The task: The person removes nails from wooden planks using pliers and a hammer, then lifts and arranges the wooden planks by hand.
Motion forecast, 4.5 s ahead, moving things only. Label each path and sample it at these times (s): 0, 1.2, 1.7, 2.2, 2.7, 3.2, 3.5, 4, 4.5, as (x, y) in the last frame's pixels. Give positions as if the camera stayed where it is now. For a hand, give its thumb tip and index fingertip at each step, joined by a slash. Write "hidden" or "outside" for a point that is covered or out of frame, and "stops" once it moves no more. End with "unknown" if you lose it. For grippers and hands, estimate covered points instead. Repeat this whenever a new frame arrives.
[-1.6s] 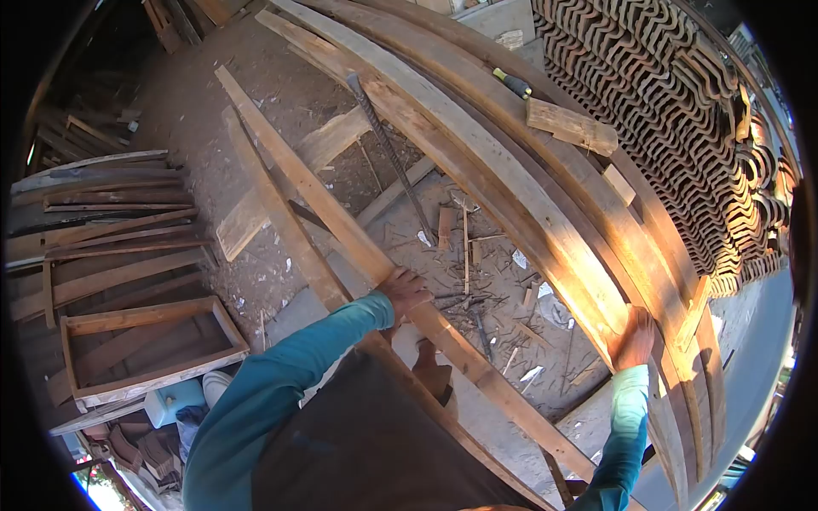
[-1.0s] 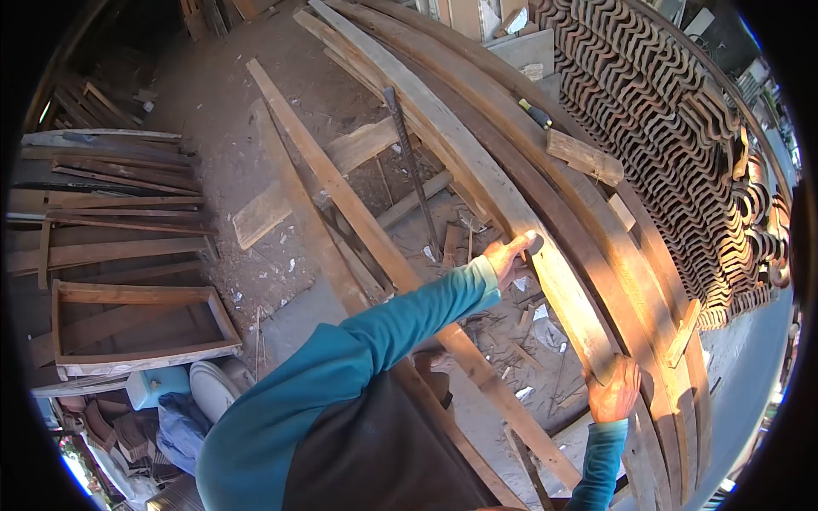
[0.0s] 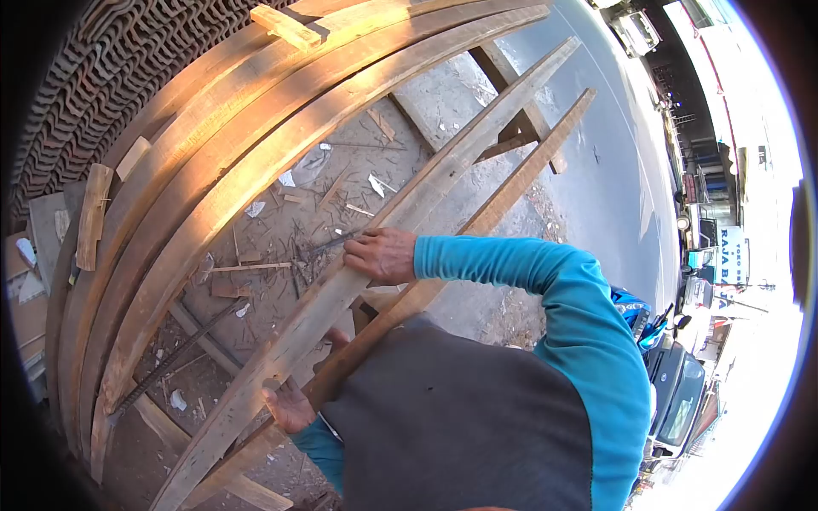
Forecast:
long grey weathered plank: (326, 307) (291, 309) (315, 302) (308, 295) (307, 310) (309, 321) stops
left hand: (262, 395)/(258, 369) (247, 381)/(242, 367) (266, 395)/(243, 374) (256, 389)/(241, 375) (267, 388)/(244, 376) stops
right hand: (368, 276)/(354, 260) (376, 284)/(347, 262) (378, 273)/(356, 249) (372, 269)/(360, 247) (340, 258)/(328, 214) (264, 186)/(239, 154) (264, 183)/(240, 157) (266, 186)/(243, 155) (206, 170)/(201, 134)

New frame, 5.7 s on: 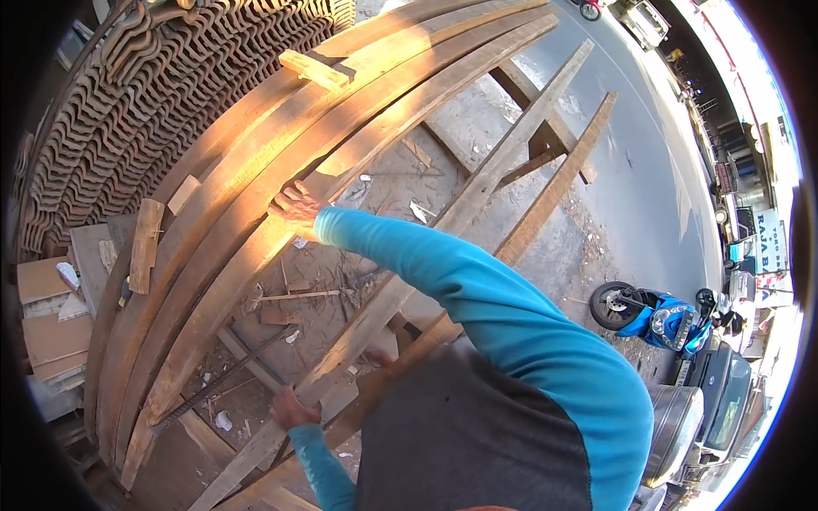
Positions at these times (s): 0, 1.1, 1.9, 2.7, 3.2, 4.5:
long brown wooden plank: (259, 250) (299, 272) (294, 280) (291, 278) (297, 281) (278, 274)
right hand: (294, 230)/(270, 207) (317, 250)/(303, 240) (302, 269)/(279, 241) (294, 278)/(272, 252) (322, 263)/(314, 252) (317, 274)/(292, 252)

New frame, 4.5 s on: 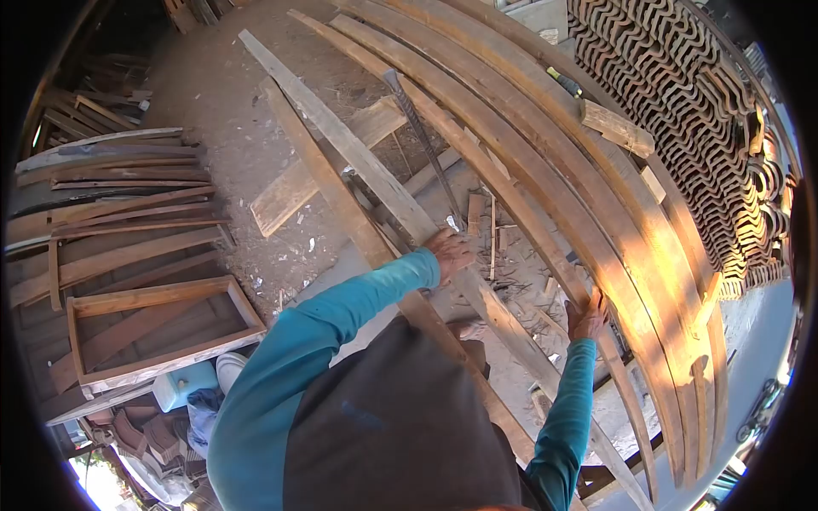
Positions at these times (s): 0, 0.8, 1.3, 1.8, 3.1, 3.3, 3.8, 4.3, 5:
long brown wooden plank: (537, 236) (544, 246) (553, 248) (563, 262) (506, 335) (502, 332) (494, 340) (492, 354) (493, 340)
left hand: (445, 275)/(469, 259) (446, 275)/(472, 257) (450, 273)/(468, 261) (511, 183)/(539, 198) (473, 237)/(480, 243) (474, 251)/(473, 243) (451, 256)/(452, 254) (437, 315)/(457, 287) (455, 304)/(493, 291)
right hand: (570, 305)/(595, 287) (573, 318)/(588, 299) (587, 317)/(600, 304) (595, 341)/(618, 322) (543, 393)/(561, 374) (533, 393)/(553, 376) (521, 391)/(541, 370) (507, 392)/(523, 361) (519, 377)/(531, 367)

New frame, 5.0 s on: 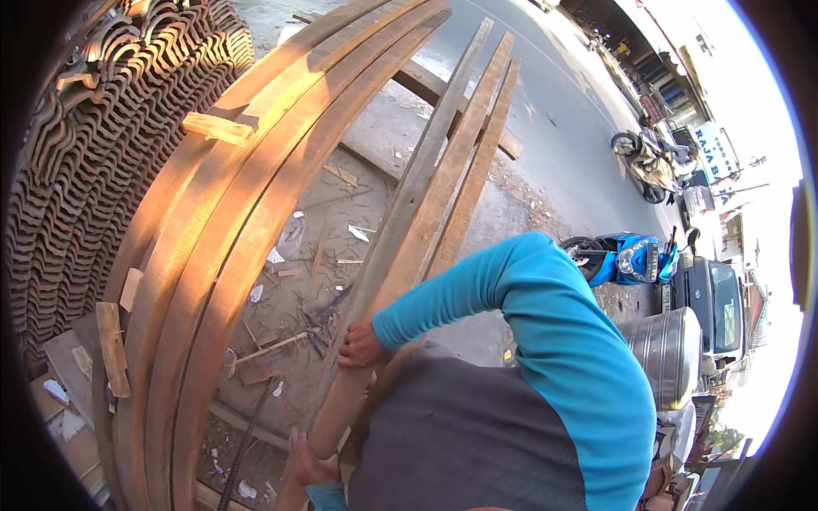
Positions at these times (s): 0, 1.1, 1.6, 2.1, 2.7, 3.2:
long brown wooden plank: (348, 387) (311, 398) (327, 403) (330, 392) stops
left hand: (333, 453)/(304, 435) (331, 434)/(289, 409) (334, 434)/(302, 421) (317, 442)/(283, 448) (313, 493)/(319, 467) (311, 472)/(299, 450)
right hand: (368, 359)/(352, 355) (358, 359)/(319, 346) (368, 360)/(329, 349) (358, 362)/(335, 335) (314, 319)/(322, 298) (344, 284)/(366, 272)

